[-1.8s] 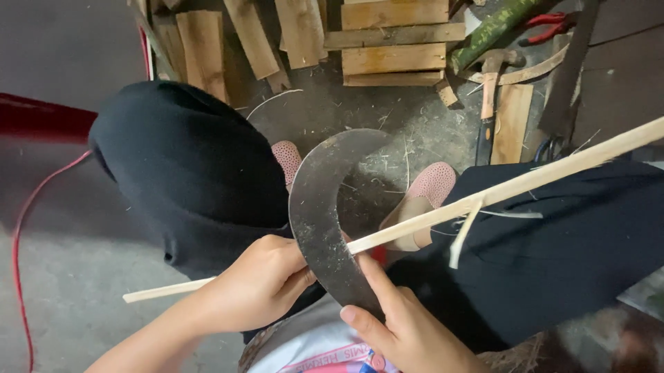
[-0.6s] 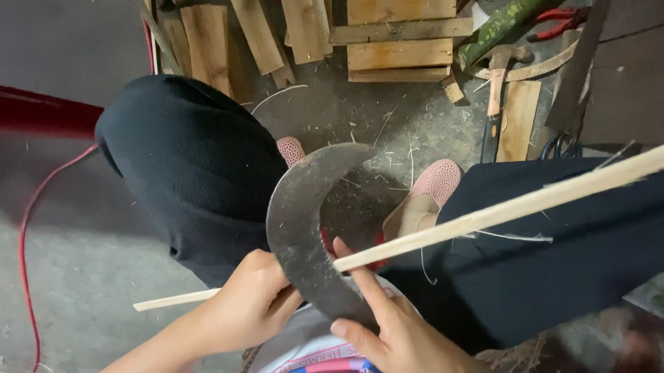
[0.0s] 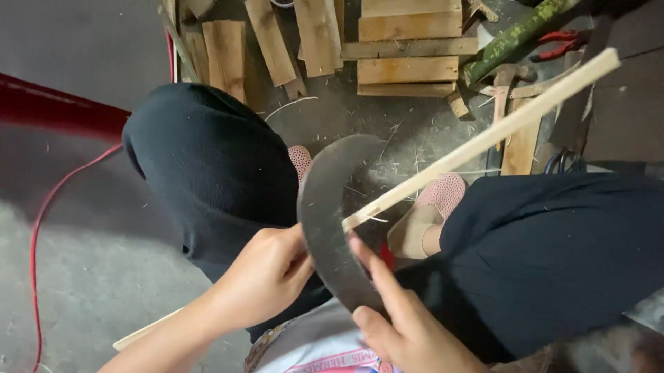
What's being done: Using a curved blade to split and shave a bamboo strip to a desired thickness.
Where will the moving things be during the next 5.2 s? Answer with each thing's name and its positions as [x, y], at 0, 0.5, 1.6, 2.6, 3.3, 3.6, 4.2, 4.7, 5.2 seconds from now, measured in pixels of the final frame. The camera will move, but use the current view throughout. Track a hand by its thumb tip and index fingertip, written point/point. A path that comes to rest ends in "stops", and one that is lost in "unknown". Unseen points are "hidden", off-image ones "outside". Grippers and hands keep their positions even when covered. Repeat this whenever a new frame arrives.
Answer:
curved metal sickle blade: [324, 228] [353, 203] [318, 209] [328, 222] [334, 221] [342, 218] [409, 198] [309, 226] [305, 241]
long pale bamboo strip: [371, 210] [345, 245] [364, 229] [372, 223] [395, 233] [399, 230] [376, 232] [397, 232] [394, 243]
left hand: [320, 246]/[320, 254] [299, 275]/[303, 277] [320, 251]/[309, 260] [325, 254]/[317, 278] [331, 270]/[325, 282] [333, 262]/[338, 269] [319, 260]/[317, 281] [312, 270]/[301, 288] [308, 286]/[313, 305]
right hand: [356, 306]/[353, 240] [396, 275]/[381, 275] [343, 278]/[348, 210] [357, 300]/[362, 229] [349, 299]/[369, 222] [348, 297]/[365, 222] [405, 267]/[432, 213] [338, 303]/[343, 230] [333, 321]/[352, 237]

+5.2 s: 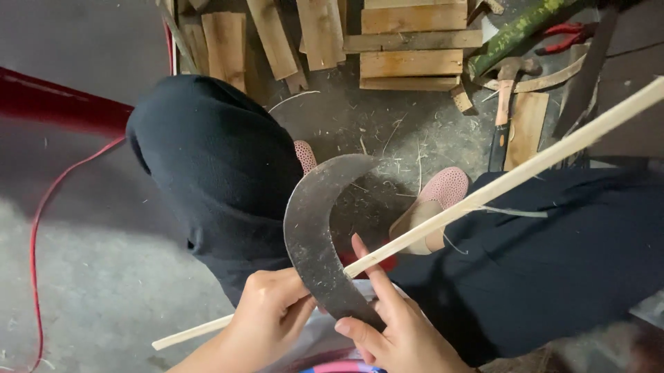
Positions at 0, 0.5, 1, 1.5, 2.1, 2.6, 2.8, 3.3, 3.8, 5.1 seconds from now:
curved metal sickle blade: [309, 240] [321, 229] [314, 242] [345, 219] [389, 206] [354, 206] [348, 213] [333, 220] [322, 237] [377, 191]
long pale bamboo strip: [399, 243] [414, 221] [419, 246] [400, 227] [411, 206] [428, 209] [421, 223] [418, 233] [417, 248] [408, 219]
left hand: [312, 286]/[318, 306] [313, 284]/[322, 292] [317, 286]/[317, 301] [313, 285]/[330, 279] [311, 271]/[327, 272] [355, 248]/[349, 259] [348, 255]/[339, 267] [341, 267]/[330, 280] [336, 271]/[321, 289] [314, 279]/[327, 279]
right hand: [338, 321]/[356, 237] [348, 311]/[364, 232] [354, 316]/[368, 237] [362, 298]/[376, 222] [394, 286]/[405, 216] [366, 277]/[380, 211] [361, 289]/[374, 219] [356, 298]/[366, 224] [353, 309]/[361, 231] [378, 294]/[389, 219]

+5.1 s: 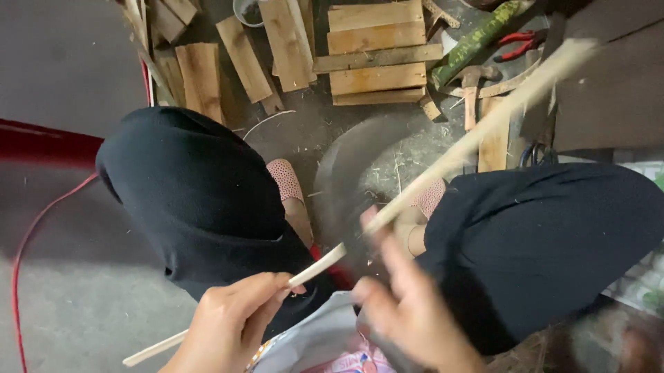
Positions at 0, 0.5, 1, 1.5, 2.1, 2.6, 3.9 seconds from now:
curved metal sickle blade: [340, 202] [326, 220] [297, 240] [457, 179] [362, 179] [330, 203] [317, 228]
long pale bamboo strip: [371, 226] [362, 237] [382, 241] [370, 227] [376, 179] [355, 206] [372, 222]
left hand: [285, 293]/[298, 292] [290, 295]/[300, 295] [286, 291]/[301, 291] [275, 286]/[290, 289] [330, 223]/[337, 215] [318, 230]/[321, 237] [312, 258]/[323, 264]
right hand: [348, 301]/[355, 228] [344, 301]/[352, 228] [345, 302]/[350, 231] [441, 252]/[435, 202] [372, 243]/[378, 187] [346, 271]/[366, 202] [340, 301]/[348, 228]

